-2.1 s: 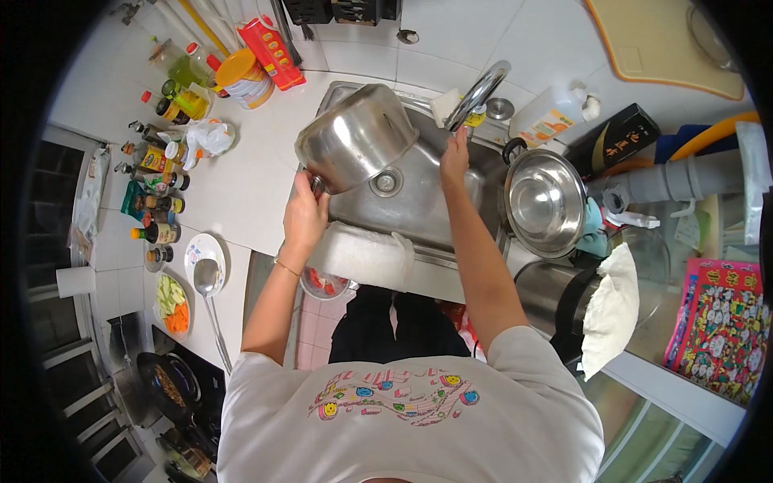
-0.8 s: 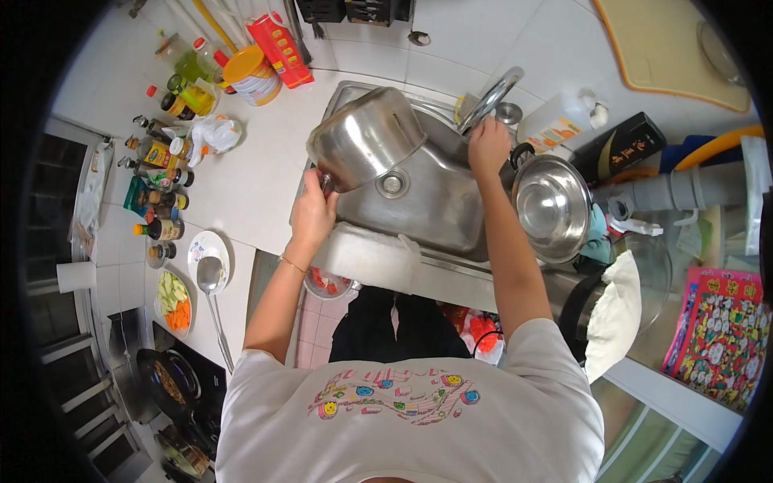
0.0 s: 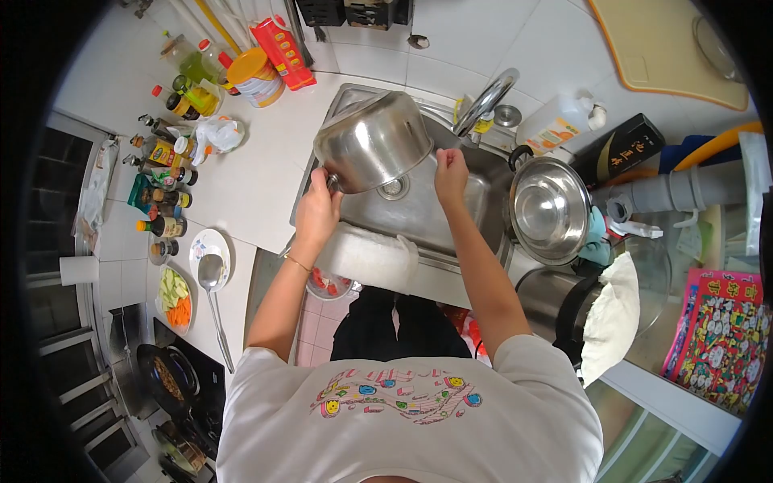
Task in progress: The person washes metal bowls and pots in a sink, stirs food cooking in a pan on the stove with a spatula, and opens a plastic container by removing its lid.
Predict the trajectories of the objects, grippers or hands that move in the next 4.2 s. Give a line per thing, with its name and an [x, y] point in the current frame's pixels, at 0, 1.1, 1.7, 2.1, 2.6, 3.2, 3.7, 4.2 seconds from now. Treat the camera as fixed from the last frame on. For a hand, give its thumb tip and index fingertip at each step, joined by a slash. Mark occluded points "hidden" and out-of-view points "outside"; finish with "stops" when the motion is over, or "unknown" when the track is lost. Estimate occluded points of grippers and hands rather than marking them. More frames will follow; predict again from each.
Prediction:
stainless steel saucepan: [373, 141] [271, 134] [273, 127] stops
left hand: [339, 192]/[324, 173] [271, 155]/[279, 165] [318, 153]/[318, 158] [433, 153]/[443, 158] [441, 163]/[436, 178] [429, 178]/[433, 196] [383, 194]/[381, 198] [301, 295]/[288, 252]
right hand: [440, 149]/[442, 156] [463, 127]/[446, 135] [429, 141]/[431, 155] [460, 151]/[453, 168] [447, 146]/[448, 143] [447, 180]/[440, 196] [421, 183]/[395, 170] [364, 257]/[355, 232]

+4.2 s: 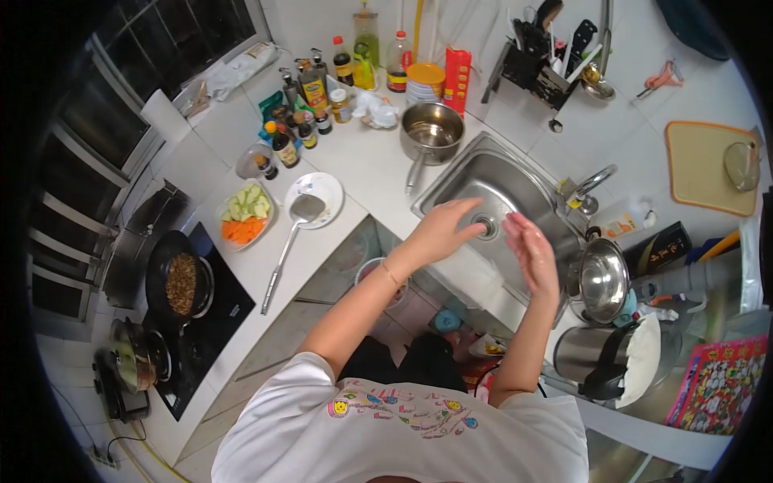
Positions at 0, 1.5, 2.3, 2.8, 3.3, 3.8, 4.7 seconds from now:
long metal spatula: [286, 250] [280, 242] [186, 299] [172, 292] [177, 284] [183, 290] [176, 279]
left hand: [483, 230]/[479, 199] [181, 353]/[188, 359] stops
right hand: [527, 228]/[516, 215] [280, 286]/[286, 285] [178, 314]/[188, 307] [171, 314]/[182, 314] [174, 301]/[183, 296] [168, 302]/[177, 293] [163, 287]/[166, 290]

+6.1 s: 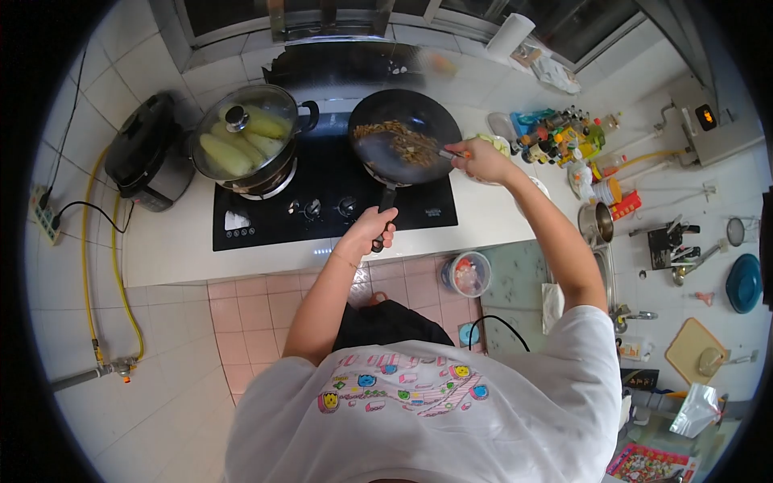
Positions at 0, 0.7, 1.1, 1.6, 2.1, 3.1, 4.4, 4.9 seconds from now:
long metal spatula: [438, 150] [439, 158] [440, 163] [482, 177] [436, 132] [463, 138] [485, 171] [431, 127]
right hand: [456, 165]/[450, 152] [482, 173]/[464, 156] [472, 179]/[458, 162] [504, 192]/[493, 175] [453, 153]/[452, 137] [486, 158]/[480, 148] [533, 187]/[517, 171] [455, 144]/[447, 129]

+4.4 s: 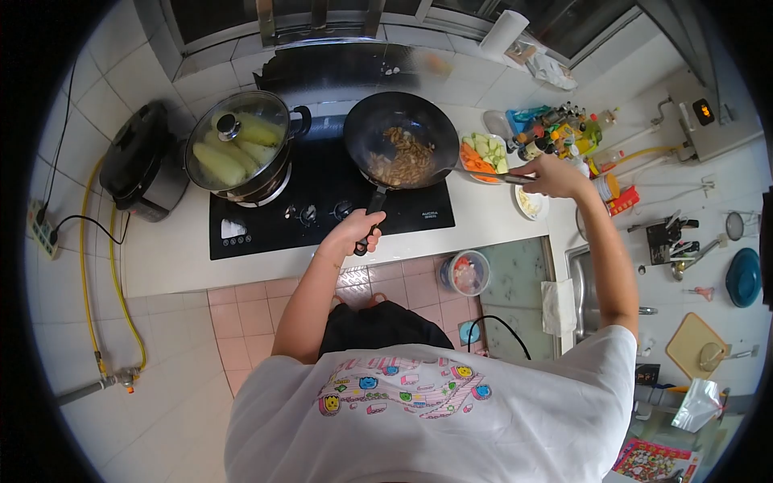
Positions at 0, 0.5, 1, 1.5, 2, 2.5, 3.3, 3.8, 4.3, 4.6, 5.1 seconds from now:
black frying pan: [401, 140] [400, 140] [401, 139] [400, 140] [398, 141] [401, 140] [401, 140] [401, 140] [404, 134] [403, 128] [385, 163]
long metal spatula: [481, 174] [424, 129] [471, 171] [428, 156] [433, 161] [471, 164] [470, 178] [430, 130] [473, 149] [477, 163] [484, 187]
left hand: [385, 214]/[374, 221] [383, 213]/[372, 221] [383, 213]/[372, 220] [383, 214]/[371, 220] [381, 213]/[371, 220] [382, 215]/[371, 221] [384, 214]/[371, 221] [382, 214]/[371, 221] [399, 210]/[392, 215] [400, 207]/[392, 214] [380, 252]/[377, 257]
right hand: [530, 189]/[513, 172] [449, 146]/[441, 132] [509, 189]/[497, 172] [457, 180]/[453, 166] [455, 180]/[452, 164] [503, 190]/[492, 173] [508, 201]/[500, 188] [447, 149]/[444, 137] [492, 181]/[492, 164] [498, 197]/[499, 181] [522, 225]/[517, 205]

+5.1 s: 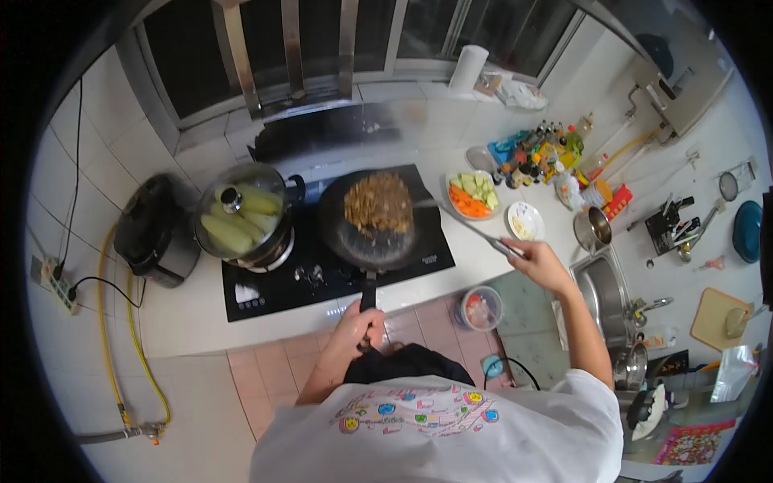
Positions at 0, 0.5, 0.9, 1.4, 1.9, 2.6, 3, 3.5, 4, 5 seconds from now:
black frying pan: [374, 219] [383, 197] stops
long metal spatula: [469, 225] [461, 222] [455, 226] [452, 224] [442, 200] [408, 172] [446, 193] [444, 185] [413, 182] [414, 176]
left hand: [382, 300]/[380, 305] [387, 259]/[375, 273] [389, 252]/[378, 262] [396, 263]/[386, 268] [393, 278]/[385, 277] [389, 275]/[381, 277] stops
right hand: [511, 253]/[503, 235] [506, 258]/[496, 237] [492, 255]/[483, 237] [483, 238]/[474, 226] [461, 216]/[460, 208] [431, 181]/[423, 175] [488, 200]/[470, 192] [467, 195]/[466, 198] [452, 184]/[450, 187] [445, 189]/[438, 181]

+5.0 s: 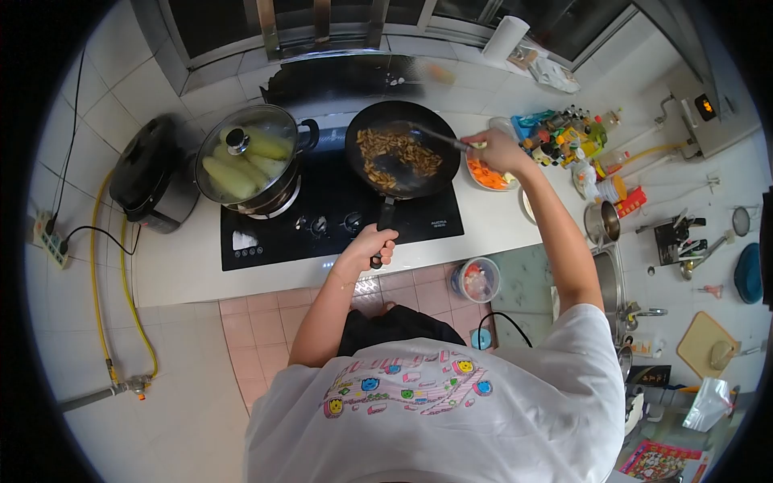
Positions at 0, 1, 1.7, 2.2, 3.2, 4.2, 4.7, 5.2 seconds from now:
long metal spatula: [440, 136] [427, 147] [437, 142] [444, 180] [433, 156] [425, 168] [441, 147] [432, 175]
left hand: [397, 234]/[387, 235] [394, 233]/[384, 236] [398, 232]/[388, 233] [397, 230]/[387, 232] [394, 229]/[385, 231] [378, 226]/[369, 225] stops
right hand: [471, 155]/[464, 146] [448, 163]/[439, 149] [456, 163]/[453, 154] [480, 200]/[467, 184] [444, 168]/[441, 156] [461, 182]/[451, 175] [456, 172]/[455, 163] [465, 204]/[456, 187]

